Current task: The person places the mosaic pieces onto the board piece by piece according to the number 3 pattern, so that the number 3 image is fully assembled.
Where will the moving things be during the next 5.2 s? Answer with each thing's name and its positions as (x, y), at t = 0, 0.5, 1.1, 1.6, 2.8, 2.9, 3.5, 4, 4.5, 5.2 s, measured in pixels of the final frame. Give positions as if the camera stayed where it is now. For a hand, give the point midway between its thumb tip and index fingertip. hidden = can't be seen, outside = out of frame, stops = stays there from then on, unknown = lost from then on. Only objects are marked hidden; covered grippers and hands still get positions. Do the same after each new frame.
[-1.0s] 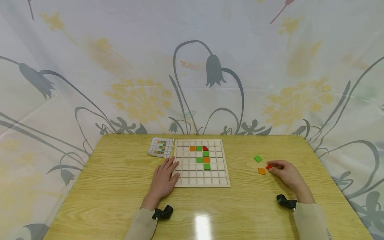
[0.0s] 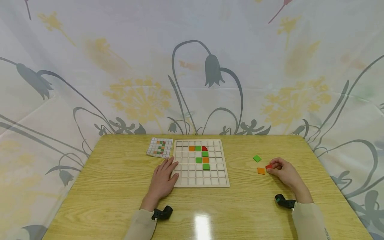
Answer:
red quarter-circle tile: (269, 167) (272, 164) (261, 162) (238, 162) (206, 173) stops
right hand: (268, 167) (271, 164) (263, 162) (240, 162) (208, 171) stops

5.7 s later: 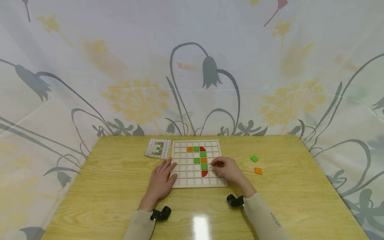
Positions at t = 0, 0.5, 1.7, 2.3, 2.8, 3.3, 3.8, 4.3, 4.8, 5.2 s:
green square tile: (254, 159) (254, 159) (254, 158) (254, 158) (253, 158) (253, 159) (252, 158) (246, 158) (234, 164) (223, 168)
right hand: (213, 167) (229, 160) (257, 157) (254, 157) (253, 157) (253, 157) (251, 156) (245, 157) (233, 164) (223, 168)

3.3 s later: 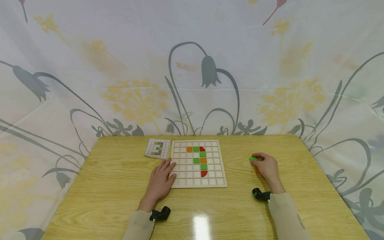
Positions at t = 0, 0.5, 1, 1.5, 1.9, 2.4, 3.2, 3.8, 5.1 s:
green square tile: (253, 159) (252, 158) (246, 158) (234, 164) (223, 168) (211, 171) (199, 173) stops
right hand: (252, 157) (251, 156) (245, 157) (233, 163) (222, 168) (210, 172) (199, 174) stops

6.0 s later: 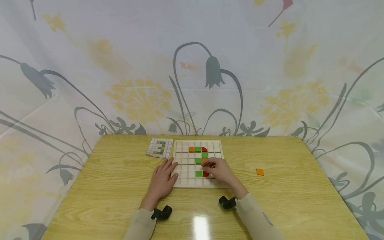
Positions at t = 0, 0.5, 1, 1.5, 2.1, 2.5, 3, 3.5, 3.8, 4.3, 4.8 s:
orange square tile: (260, 172) (260, 172) (260, 172) (260, 172) (260, 171) (261, 170) (261, 168) (251, 167) (243, 163) (218, 166) (198, 169)
right hand: (204, 167) (226, 162) (254, 162) (258, 166) (257, 169) (256, 170) (257, 168) (250, 165) (244, 161) (220, 165) (200, 167)

